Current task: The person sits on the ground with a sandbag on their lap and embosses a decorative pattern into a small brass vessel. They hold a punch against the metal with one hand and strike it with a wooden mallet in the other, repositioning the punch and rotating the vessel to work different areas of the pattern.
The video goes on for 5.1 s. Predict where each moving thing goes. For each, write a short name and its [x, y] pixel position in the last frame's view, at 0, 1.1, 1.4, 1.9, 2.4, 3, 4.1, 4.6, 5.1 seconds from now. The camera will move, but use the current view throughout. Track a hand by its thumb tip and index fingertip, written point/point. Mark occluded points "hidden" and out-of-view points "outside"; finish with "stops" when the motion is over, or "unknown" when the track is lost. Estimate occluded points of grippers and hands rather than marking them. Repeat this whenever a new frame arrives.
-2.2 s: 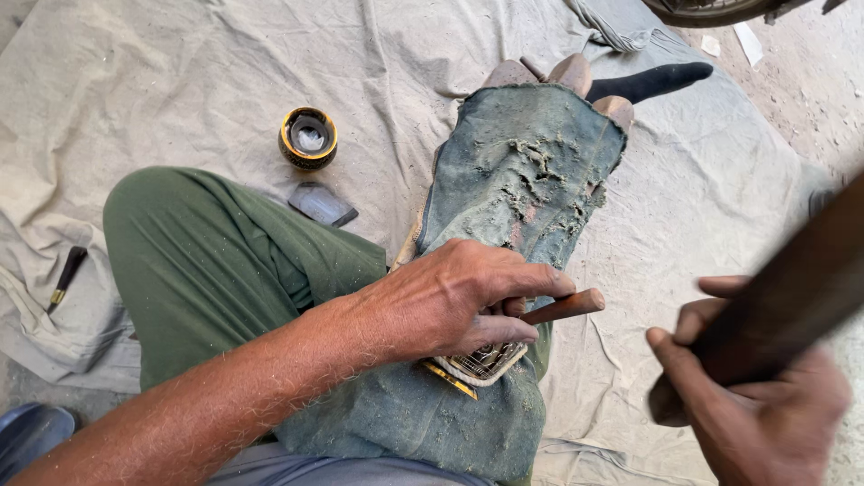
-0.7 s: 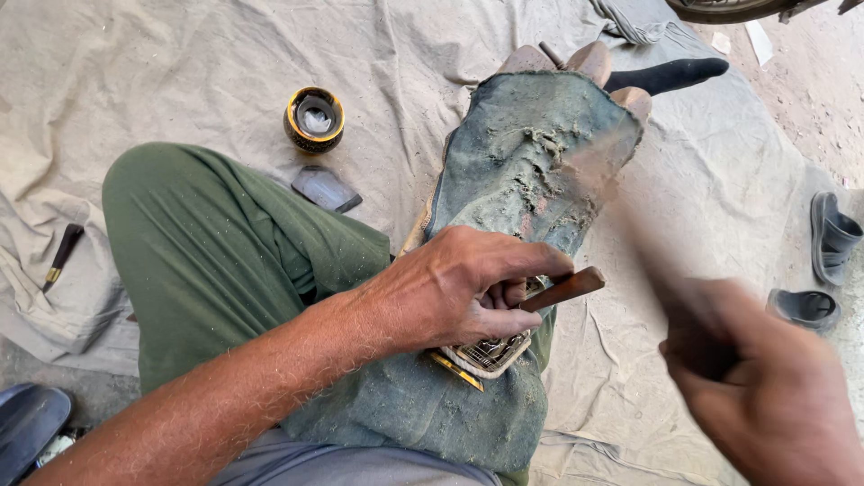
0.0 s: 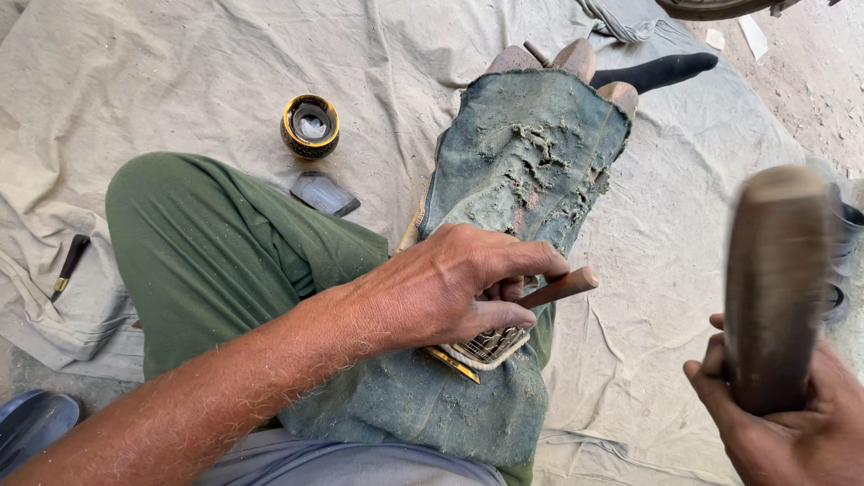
wooden mallet: [775, 290] [548, 335] [574, 343] [713, 424] [648, 328] [600, 320] [607, 299] [774, 263] [612, 264]
metal punch: [553, 292] [520, 197] [509, 207] [540, 309] [529, 297] [525, 291] [520, 286] stops
black brass vase with floral engraving: [483, 340] [479, 321] stops
left hand: [529, 326]/[572, 268] [536, 227]/[527, 183] [525, 233]/[518, 192] [527, 338]/[554, 288] [515, 326]/[540, 280] [513, 321]/[530, 271] [510, 317]/[525, 261] stops
right hand: [698, 373]/[731, 346] [499, 388]/[515, 339] [511, 399]/[532, 349] [626, 423]/[676, 363] [654, 393]/[678, 350] [639, 386]/[656, 336] [656, 364]/[676, 306] [646, 339]/[688, 291] [648, 350]/[674, 297]

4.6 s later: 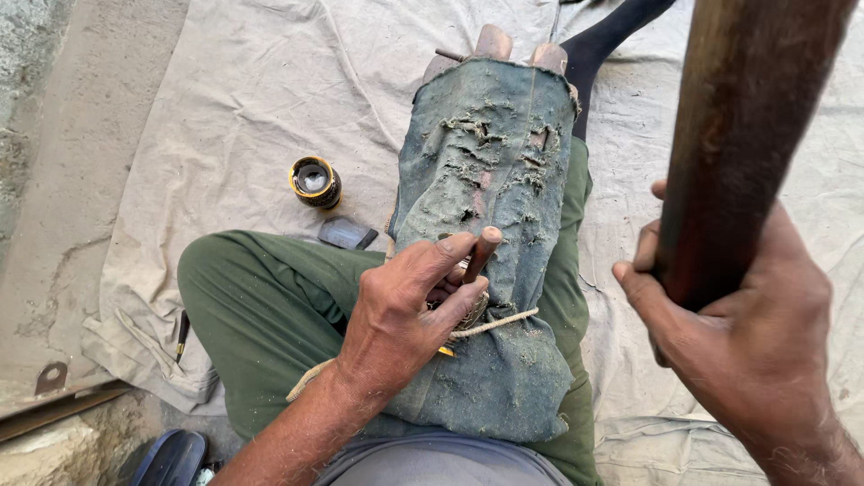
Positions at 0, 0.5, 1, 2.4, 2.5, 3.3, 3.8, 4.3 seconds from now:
wooden mallet: [736, 155] [576, 213] [699, 159] [700, 177] [614, 266] [561, 255] [598, 249] [522, 292]
metal punch: [479, 257] [474, 259] [476, 256] [479, 259] [477, 264] [475, 273] [475, 271] [419, 284]
left hand: [480, 289]/[473, 235] [482, 287]/[474, 236] [479, 287]/[474, 231] [481, 288]/[477, 235] [481, 288]/[478, 237] [483, 296]/[477, 256] [477, 287]/[470, 246] [419, 309]/[427, 256]
right hand: [630, 279]/[657, 215] [642, 291]/[649, 227] [653, 288]/[672, 230] [676, 305]/[684, 254] [686, 320]/[694, 274] [648, 305]/[652, 240] [670, 299]/[672, 268] [487, 354]/[499, 300]

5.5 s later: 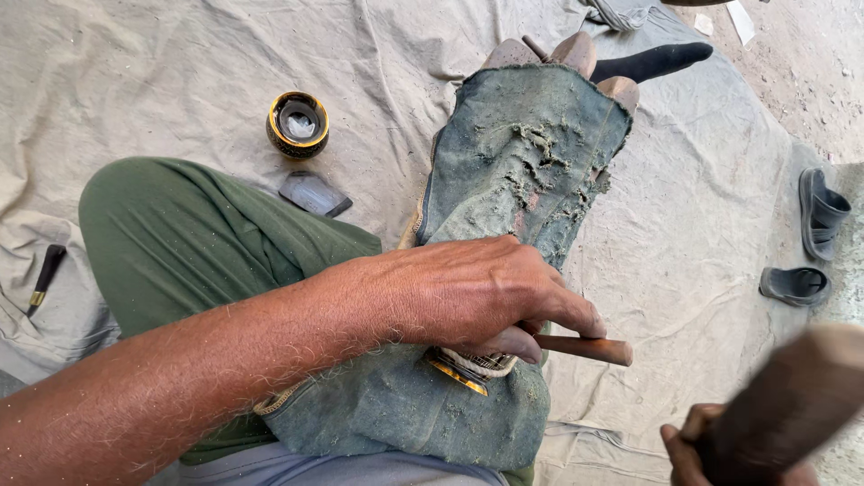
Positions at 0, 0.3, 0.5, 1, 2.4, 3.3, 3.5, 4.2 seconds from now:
wooden mallet: [783, 405] [759, 422] [788, 455] [802, 408] [802, 346] [706, 327] [841, 364] [844, 296]
metal punch: [578, 347] [580, 351] [582, 343] [579, 330] [575, 309] [565, 297] [565, 295] [560, 291]
left hand: [530, 372]/[604, 332] [536, 369]/[601, 336] [536, 367]/[600, 330] [542, 362]/[604, 318] [541, 342]/[600, 288] [538, 338]/[588, 271] [537, 335]/[587, 268] [535, 330]/[579, 262]
right hand: [672, 433]/[694, 430] [692, 439]/[714, 422] [691, 430]/[718, 410] [696, 428]/[727, 401] [686, 341]/[730, 307] [730, 376]/[748, 332] [728, 365]/[761, 328] [748, 354]/[764, 315]

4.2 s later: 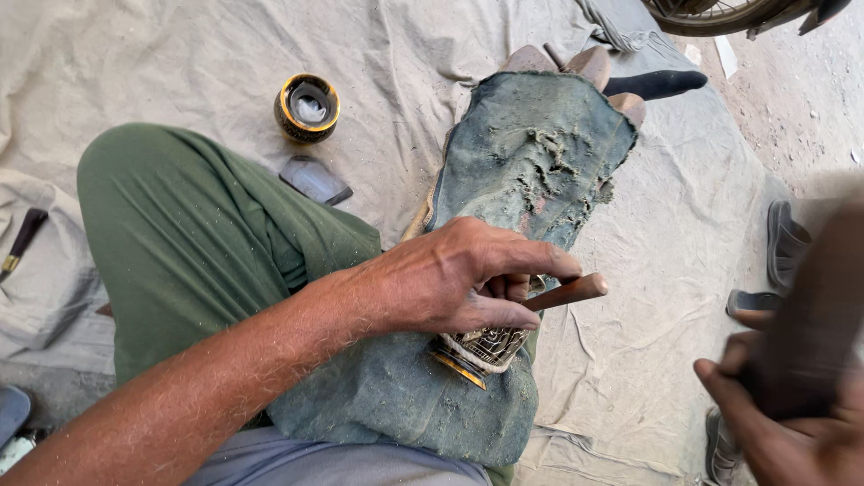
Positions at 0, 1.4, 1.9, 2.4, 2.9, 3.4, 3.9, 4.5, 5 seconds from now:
wooden mallet: [814, 317] [753, 405] [735, 422] [600, 421] [722, 429] [761, 431] [544, 330] [578, 349] [690, 335]
metal punch: [560, 294] [571, 315] [572, 330] [570, 360] [545, 282] [561, 308] [477, 297] [456, 255] [537, 291]
black brass vase with floral engraving: [486, 340] [486, 340] [486, 340] [486, 340] [486, 340] [486, 340] [480, 320] [473, 318] [473, 318]
left hand: [533, 330]/[581, 268] [535, 346]/[584, 307] [532, 354]/[582, 319] [541, 356]/[583, 350] [520, 325]/[562, 268] [527, 343]/[581, 296] [466, 323]/[505, 279] [463, 307]/[475, 252] [523, 334]/[559, 278]
right hand: [724, 366]/[740, 331] [657, 436]/[693, 418] [632, 443]/[665, 445] [550, 442]/[580, 438] [633, 430]/[672, 408] [680, 399]/[710, 370] [494, 383]/[510, 328] [519, 385]/[533, 344] [595, 411]/[625, 368]

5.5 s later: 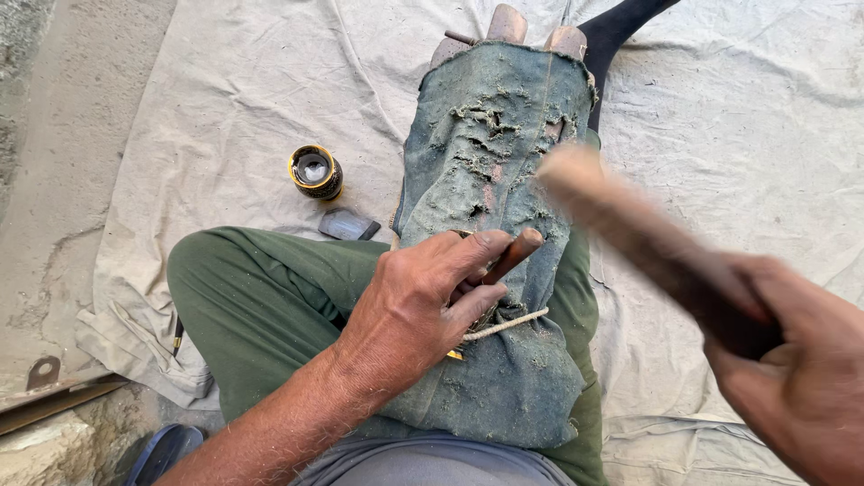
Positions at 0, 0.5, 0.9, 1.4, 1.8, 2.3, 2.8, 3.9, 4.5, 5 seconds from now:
wooden mallet: [664, 257] [707, 174] [604, 236] [789, 158] [752, 146] [574, 193] [667, 195] [733, 158] [692, 175] [652, 213]
metal punch: [508, 259] [501, 253] [495, 249] [494, 246] [491, 246] [483, 244] [482, 246] [477, 253] [481, 253] [438, 267]
left hand: [500, 297]/[504, 237] [496, 293]/[494, 232] [494, 289]/[495, 224] [491, 285]/[490, 219] [491, 283]/[490, 219] [486, 281]/[480, 219] [484, 281]/[478, 219] [488, 290]/[478, 230] [490, 287]/[481, 236] [464, 293]/[457, 244]
right hand: [712, 334]/[709, 274] [688, 311]/[693, 270] [682, 318]/[682, 270] [667, 259]/[702, 199] [655, 258]/[678, 196] [663, 277]/[668, 237] [694, 285]/[706, 233] [689, 294]/[717, 257] [712, 294]/[722, 252] [644, 317]/[662, 282]

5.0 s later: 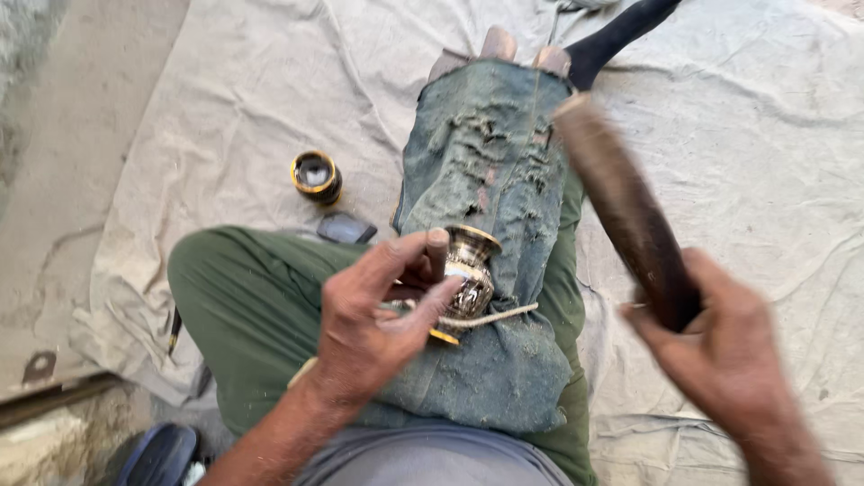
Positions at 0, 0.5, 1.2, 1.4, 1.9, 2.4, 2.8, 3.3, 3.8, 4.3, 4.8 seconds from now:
wooden mallet: [630, 216] [604, 280] [572, 348] [570, 327] [611, 319] hidden hidden hidden hidden hidden hidden
metal punch: [436, 259] [414, 265] [462, 242] [382, 244] [237, 173] [321, 205] [312, 177] [465, 210] [481, 244] [320, 215] [351, 206]
black brass vase with floral engraving: [459, 283] [459, 283] [452, 291] [421, 268] [239, 187] stops
black brass vase with plain belly: [316, 177] [316, 177] [316, 177] [316, 177] [316, 177] [315, 174] [319, 182] [458, 266] [462, 295] [475, 295] [491, 306]
knotted white cord: [470, 323] [470, 323] [470, 323] [470, 323] [470, 323] [470, 323] [422, 267] [451, 332] [447, 326] [462, 337] [469, 350]
left hand: [460, 283]/[453, 237] [410, 283]/[411, 243] [476, 249]/[456, 241] [394, 237]/[384, 230] [254, 161]/[224, 163] [318, 208]/[311, 186] [314, 166]/[307, 167] [475, 208]/[468, 209] [496, 248]/[477, 241] [338, 226]/[330, 213] [349, 210]/[364, 194]
right hand: [625, 312]/[641, 280] [525, 369]/[539, 320] [543, 358]/[552, 341] [539, 350]/[551, 327] [558, 356]/[574, 311] [623, 398]/[621, 372] [504, 322]/[503, 294] [485, 351]/[500, 343] [461, 352]/[476, 328] [490, 356]/[499, 347] [497, 371]/[517, 361]

